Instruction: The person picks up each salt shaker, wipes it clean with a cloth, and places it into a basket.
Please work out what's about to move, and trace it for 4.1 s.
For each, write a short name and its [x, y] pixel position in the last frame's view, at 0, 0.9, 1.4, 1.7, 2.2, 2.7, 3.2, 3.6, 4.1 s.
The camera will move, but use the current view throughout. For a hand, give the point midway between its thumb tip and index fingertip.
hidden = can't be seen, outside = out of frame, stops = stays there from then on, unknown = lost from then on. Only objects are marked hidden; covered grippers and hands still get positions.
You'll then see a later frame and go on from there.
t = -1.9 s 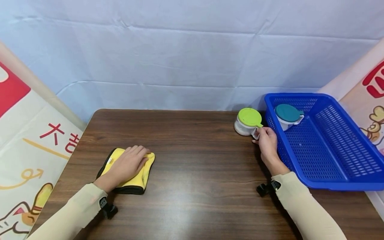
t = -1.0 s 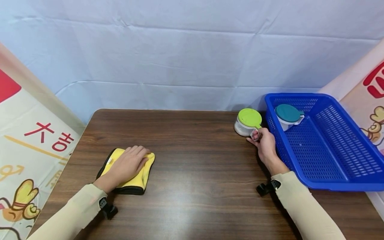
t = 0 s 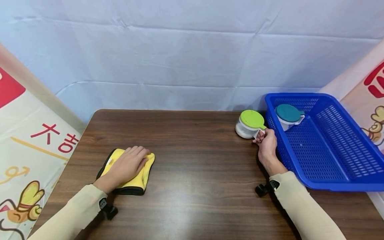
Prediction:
salt shaker with green lid: [250, 124] [241, 127] [239, 129] [237, 132] [232, 132] [231, 133] [226, 135] [224, 136] [218, 140]
yellow cloth with black trim: [128, 172] [128, 172] [129, 172] [129, 172] [129, 174] [130, 174] [137, 170] [146, 163] [163, 160]
left hand: [154, 157] [154, 156] [152, 160] [152, 161] [152, 163] [151, 162] [153, 153] [160, 147] [175, 142]
right hand: [267, 134] [263, 136] [262, 137] [263, 138] [258, 138] [258, 137] [254, 138] [252, 139] [247, 140]

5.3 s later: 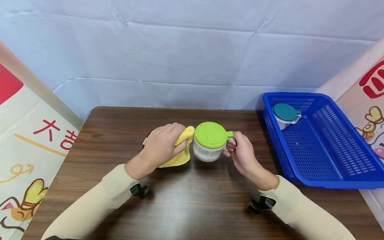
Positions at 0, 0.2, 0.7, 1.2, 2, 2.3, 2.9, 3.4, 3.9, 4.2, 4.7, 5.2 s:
salt shaker with green lid: [210, 141] [210, 142] [211, 141] [211, 140] [211, 139] [210, 137] [206, 132] [205, 131] [205, 131] [206, 132] [207, 134] [208, 137]
yellow cloth with black trim: [173, 149] [173, 150] [175, 152] [177, 157] [176, 159] [181, 160] [187, 158] [189, 157] [187, 158] [185, 159] [183, 159] [176, 159]
left hand: [188, 135] [188, 136] [190, 140] [195, 145] [200, 145] [207, 147] [220, 147] [219, 146] [217, 146] [213, 149] [209, 151] [200, 148]
right hand: [238, 140] [237, 141] [238, 141] [238, 141] [237, 141] [236, 141] [230, 141] [228, 139] [231, 141] [232, 141] stops

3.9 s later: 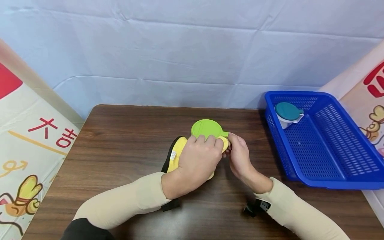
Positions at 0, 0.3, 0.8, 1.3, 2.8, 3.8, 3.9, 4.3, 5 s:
salt shaker with green lid: [207, 130] [207, 131] [208, 133] [210, 137] [209, 142] stops
yellow cloth with black trim: [188, 158] [186, 159] [184, 159] [177, 159] [166, 149] [169, 152] [169, 152] [171, 155] [174, 161]
left hand: [220, 146] [215, 149] [211, 151] [201, 147] [185, 135] [188, 140] [188, 141] [189, 144] [196, 151]

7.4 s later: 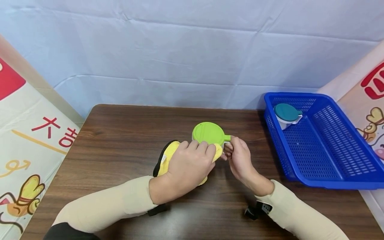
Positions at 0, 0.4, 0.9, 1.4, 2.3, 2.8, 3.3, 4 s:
yellow cloth with black trim: [184, 163] [179, 161] [173, 157] [172, 152] [167, 145] [170, 147] [173, 152] [181, 160]
left hand: [212, 153] [204, 152] [196, 145] [193, 140] [187, 132] [189, 137] [192, 142] [205, 148]

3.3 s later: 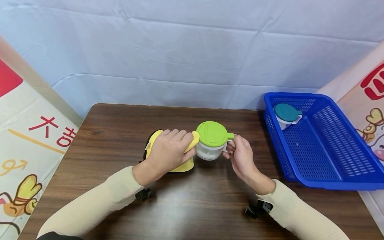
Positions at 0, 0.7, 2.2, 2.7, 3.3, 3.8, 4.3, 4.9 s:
salt shaker with green lid: [211, 140] [212, 137] [208, 133] [211, 134] [213, 139] [214, 141] [215, 143] [214, 148]
yellow cloth with black trim: [173, 152] [180, 160] [184, 159] [181, 157] [176, 156] [173, 154] [172, 150] [169, 143]
left hand: [192, 143] [205, 149] [211, 150] [209, 149] [202, 148] [195, 143] [192, 137] [191, 132]

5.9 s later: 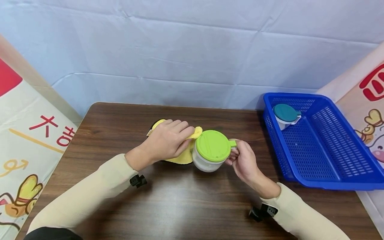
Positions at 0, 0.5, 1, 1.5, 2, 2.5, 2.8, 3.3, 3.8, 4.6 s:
salt shaker with green lid: [212, 150] [210, 152] [207, 157] [204, 161] [203, 162] [202, 163] [203, 161] [208, 159] [210, 158] [214, 151]
yellow cloth with black trim: [176, 144] [179, 144] [182, 146] [184, 146] [187, 144] [187, 144] [186, 145] [181, 144] [176, 145] [170, 147]
left hand: [194, 134] [197, 130] [204, 134] [213, 136] [219, 139] [220, 140] [218, 138] [209, 135] [203, 135] [197, 136]
right hand: [239, 148] [237, 148] [234, 150] [229, 152] [229, 153] [228, 154] [230, 153] [234, 151] [236, 150] [240, 145]

